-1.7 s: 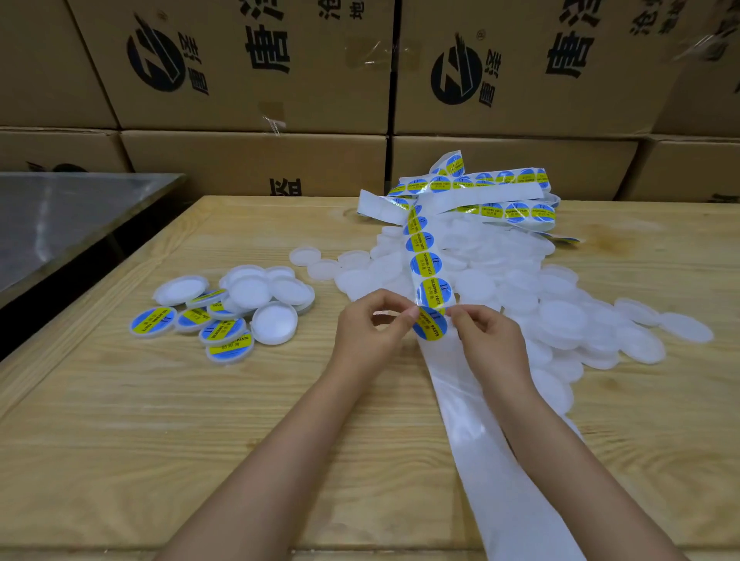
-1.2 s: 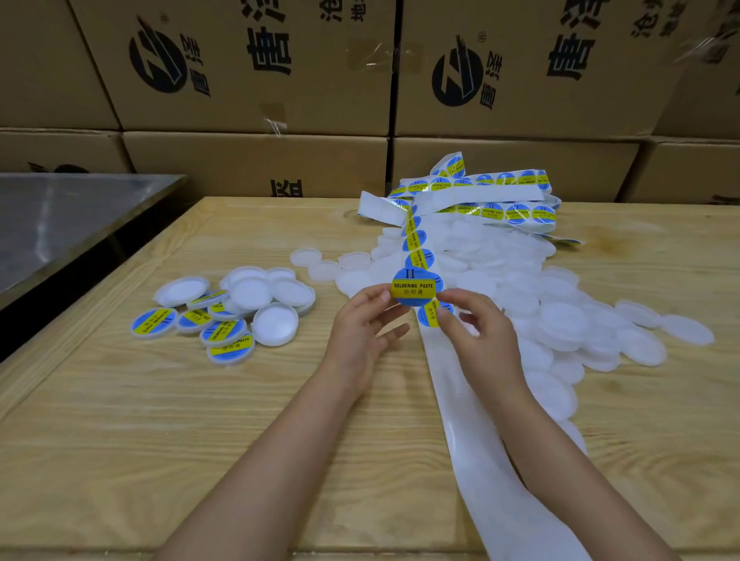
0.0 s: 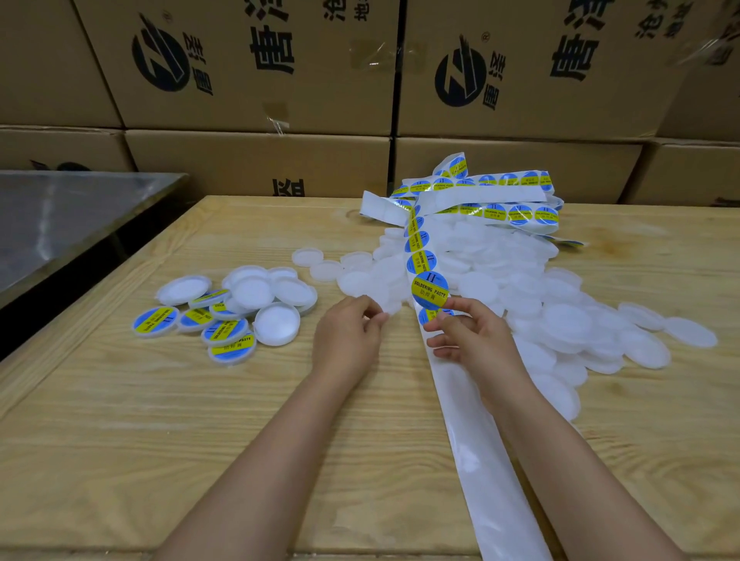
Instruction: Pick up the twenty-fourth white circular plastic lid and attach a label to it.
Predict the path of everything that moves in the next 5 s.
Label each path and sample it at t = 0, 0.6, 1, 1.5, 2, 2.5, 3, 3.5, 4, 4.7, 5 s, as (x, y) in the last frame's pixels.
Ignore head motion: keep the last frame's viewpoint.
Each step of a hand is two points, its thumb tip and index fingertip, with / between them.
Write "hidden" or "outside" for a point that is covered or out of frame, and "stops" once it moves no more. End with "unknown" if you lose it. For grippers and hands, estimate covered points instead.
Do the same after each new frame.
white round plastic lid: (385, 303) (423, 318) (418, 317) (420, 321) (421, 321) (423, 322) (428, 323) (426, 325) (436, 333) (429, 320) (431, 325)
round blue and yellow label: (430, 290) (447, 283) (444, 280) (424, 318) (425, 319) (424, 321) (428, 322) (426, 324) (436, 332) (429, 319) (430, 323)
left hand: (381, 310)/(378, 316) (403, 315)/(412, 319) (398, 315)/(415, 316) (400, 317)/(419, 315) (404, 315)/(423, 313) (407, 316)/(422, 318) (412, 319)/(422, 324) (409, 324)/(419, 324) (420, 326)/(436, 326) (407, 312)/(426, 317) (409, 316)/(428, 319)
right hand: (437, 315)/(436, 304) (432, 319)/(446, 295) (447, 300)/(452, 293) (438, 311)/(432, 329) (438, 311)/(436, 330) (436, 315)/(434, 334) (440, 321)/(447, 331) (435, 319)/(444, 326) (451, 310)/(456, 327) (416, 322)/(442, 316) (451, 310)/(452, 323)

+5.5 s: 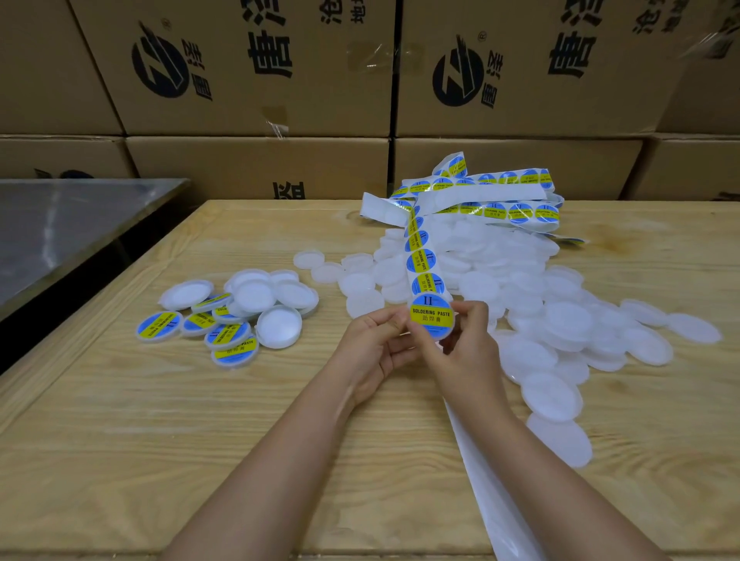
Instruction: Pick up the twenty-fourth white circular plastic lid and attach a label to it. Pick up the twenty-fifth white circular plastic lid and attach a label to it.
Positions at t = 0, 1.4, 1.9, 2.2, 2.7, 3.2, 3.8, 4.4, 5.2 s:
white backing strip with round labels: (428, 286) (443, 325) (430, 346) (427, 353) (427, 359) (420, 353) (433, 360) stops
white round plastic lid: (430, 317) hidden (273, 368) stops
white round plastic lid: (365, 304) (365, 304) (365, 304) (365, 304) (365, 304) (365, 304) (367, 307) (368, 310) (415, 326)
round blue and yellow label: hidden (444, 318) (429, 344) (427, 352) (429, 349) (406, 305) (423, 306) (420, 308) (456, 272)
left hand: (410, 313)/(428, 312) (294, 293)/(299, 271) (426, 338)/(425, 305) (429, 347)/(426, 321) (424, 343)/(424, 330) (394, 298)/(395, 306) (387, 298)/(389, 282) (363, 315)/(362, 306) (394, 318)/(410, 317)
right hand: (406, 321)/(443, 309) (455, 333)/(451, 317) (449, 345)/(433, 332) (449, 336)/(433, 318) (442, 313)/(442, 346) (425, 316)/(433, 321) (438, 316)/(437, 320) (434, 314)/(434, 322) (427, 322)/(443, 290)

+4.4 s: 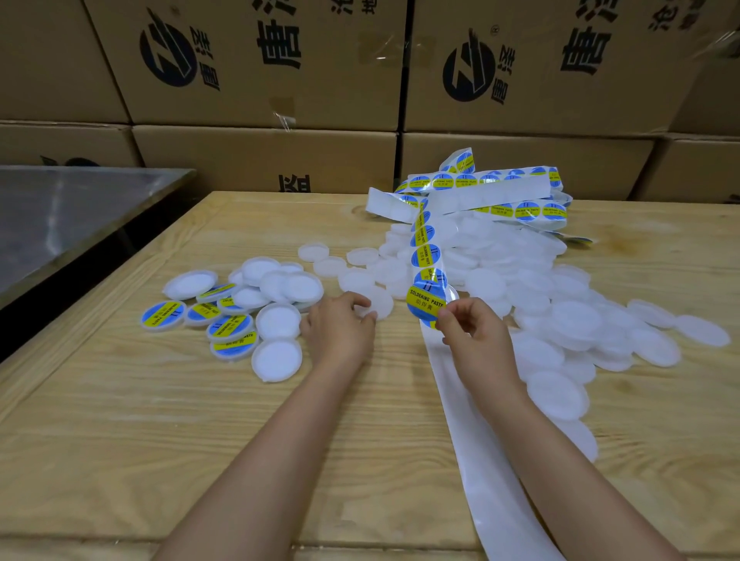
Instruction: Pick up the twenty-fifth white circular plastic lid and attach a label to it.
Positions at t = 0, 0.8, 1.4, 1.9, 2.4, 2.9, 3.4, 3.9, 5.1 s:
white round plastic lid: (375, 303) (422, 320) (423, 319) (424, 320) (424, 320) (426, 319) (432, 313) (441, 329) (445, 323)
round blue and yellow label: (427, 303) (464, 267) (428, 310) (424, 315) (425, 317) (426, 317) (432, 312) (440, 328) (445, 321)
left hand: (369, 309)/(367, 300) (400, 312)/(416, 312) (402, 310)/(420, 313) (404, 311)/(419, 315) (406, 313)/(419, 318) (411, 312)/(423, 315) (413, 312)/(428, 314) (423, 327)/(432, 329) (425, 320)/(436, 322)
right hand: (441, 309)/(441, 318) (433, 317)/(451, 285) (444, 303)/(436, 315) (439, 308)/(437, 322) (438, 312)/(440, 326) (440, 312)/(449, 324) (447, 305)/(457, 298) (438, 306)/(462, 322) (450, 299)/(465, 316)

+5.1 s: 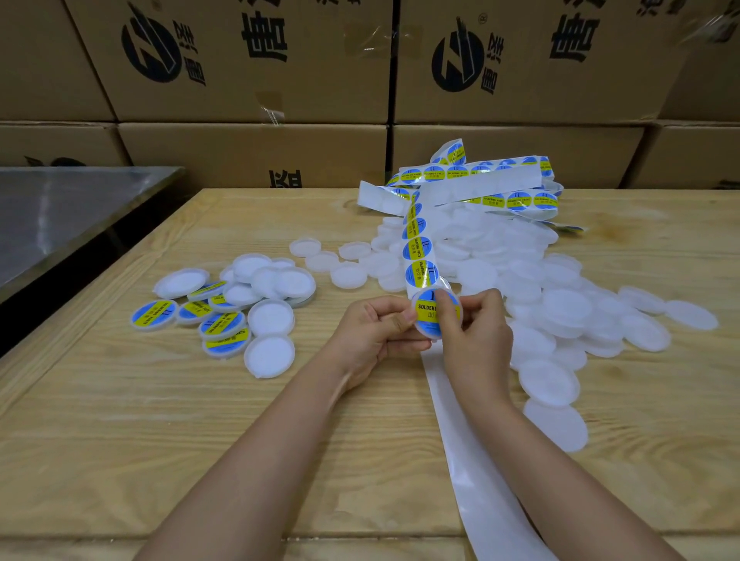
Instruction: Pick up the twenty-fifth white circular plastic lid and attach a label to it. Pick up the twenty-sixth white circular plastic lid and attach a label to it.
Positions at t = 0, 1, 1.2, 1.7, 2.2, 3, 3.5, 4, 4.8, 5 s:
white backing strip with round labels: (434, 356) (423, 327) (421, 328) (422, 325) (414, 339) (417, 345) (418, 358) (418, 343) stops
white round plastic lid: (436, 313) (261, 240) (250, 254) (225, 289) stops
round blue and yellow label: hidden (426, 305) (426, 305) (426, 305) (417, 329) (420, 341) (414, 335) (409, 319) (426, 296) (426, 297)
left hand: (416, 311)/(428, 313) (258, 254)/(261, 251) (227, 286)/(234, 292) (291, 282)/(296, 271) (414, 323)/(420, 294) (412, 345)/(422, 323) (414, 343)/(413, 318) (399, 300)/(397, 308) (415, 299)/(425, 275) (401, 296)/(392, 251)
right hand: (441, 290)/(456, 307) (429, 323)/(426, 308) (432, 323)/(428, 309) (432, 331)/(428, 326) (439, 335)/(429, 331) (440, 331)/(422, 318) (436, 307)/(423, 319) (439, 298)/(433, 323) (442, 298)/(436, 308) (444, 302)/(436, 312)

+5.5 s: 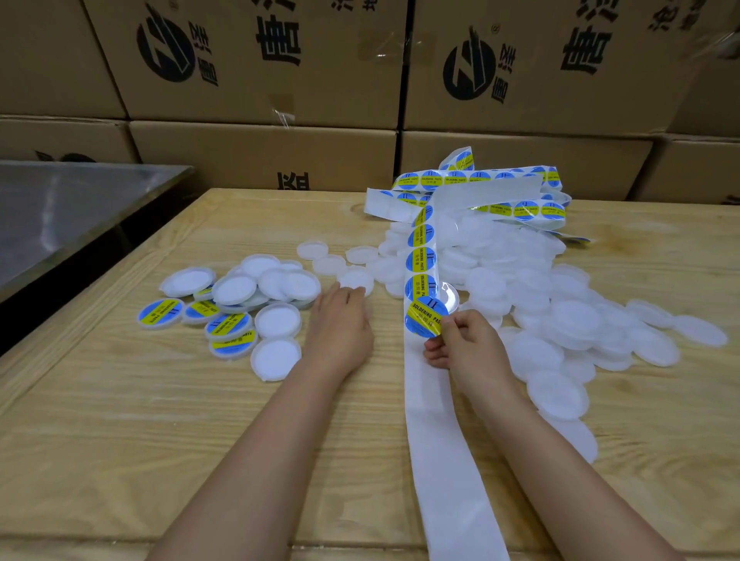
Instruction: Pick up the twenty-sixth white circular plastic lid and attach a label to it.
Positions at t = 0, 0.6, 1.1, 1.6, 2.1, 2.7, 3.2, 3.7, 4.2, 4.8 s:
white round plastic lid: (356, 281) (383, 300) (415, 319) (418, 312) (415, 314) (420, 323) (422, 324) (423, 322) (429, 316) (437, 324)
round blue and yellow label: (428, 316) (443, 289) (450, 283) (454, 285) (448, 292) (422, 319) (423, 320) (423, 319) (428, 314) (437, 324)
left hand: (360, 309)/(359, 285) (362, 284)/(370, 290) (396, 299)/(413, 305) (398, 298)/(413, 305) (399, 299)/(410, 309) (403, 301)/(418, 315) (406, 304)/(419, 318) (409, 305)/(419, 318) (412, 303)/(423, 313) (421, 313)/(426, 323)
right hand: (447, 316)/(439, 326) (429, 326)/(449, 303) (433, 318)/(452, 307) (431, 314)/(457, 298) (465, 291)/(455, 304) (436, 306)/(437, 328) (436, 308)/(437, 327) (437, 311)/(440, 321) (438, 305)/(452, 304) (451, 296)/(461, 316)

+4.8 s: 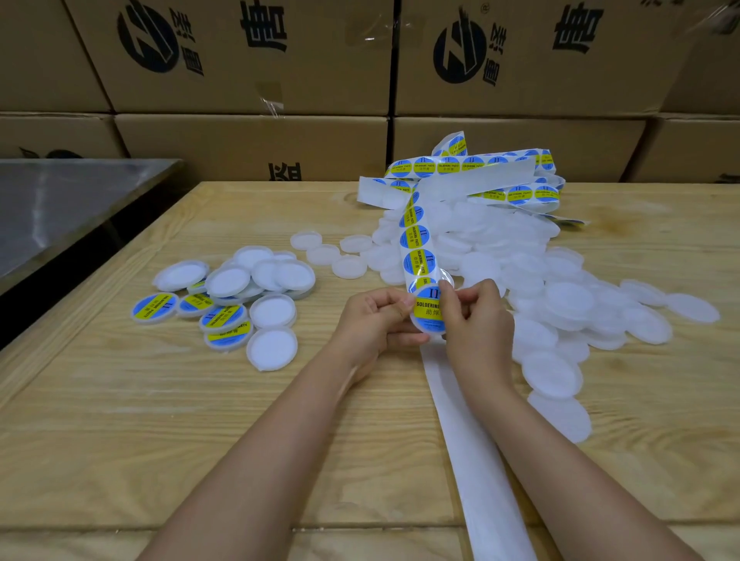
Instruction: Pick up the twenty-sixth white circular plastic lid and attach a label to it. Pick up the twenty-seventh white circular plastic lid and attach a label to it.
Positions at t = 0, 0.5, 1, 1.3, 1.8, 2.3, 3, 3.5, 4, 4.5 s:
white backing strip with round labels: (434, 350) (434, 350) (434, 350) (434, 350) (434, 350) (431, 317) (428, 270) (432, 297) (438, 296) (423, 324)
white round plastic lid: (431, 309) (422, 291) (434, 301) (437, 299) (329, 250) (291, 261) (239, 276) stops
white round plastic lid: (533, 334) (533, 334) (533, 334) (533, 334) (533, 334) (533, 334) (533, 334) (534, 333) (427, 239) (384, 284)
round blue and yellow label: (431, 309) (422, 290) (434, 301) (437, 298) (329, 250) hidden hidden hidden hidden hidden
left hand: (415, 299)/(420, 308) (398, 282)/(409, 292) (412, 295)/(422, 302) (412, 291)/(426, 302) (323, 259)/(323, 261) (241, 282)/(240, 272) (463, 321)/(477, 307) (535, 363)/(536, 360) (410, 241)/(420, 244) (369, 272)/(371, 278)
right hand: (445, 280)/(455, 300) (405, 292)/(433, 279) (450, 272)/(456, 292) (413, 287)/(446, 288) (448, 277)/(417, 305) (419, 308)/(413, 320) (417, 344)/(416, 323) (405, 324)/(401, 313) (403, 333)/(407, 335) (427, 334)/(413, 297)

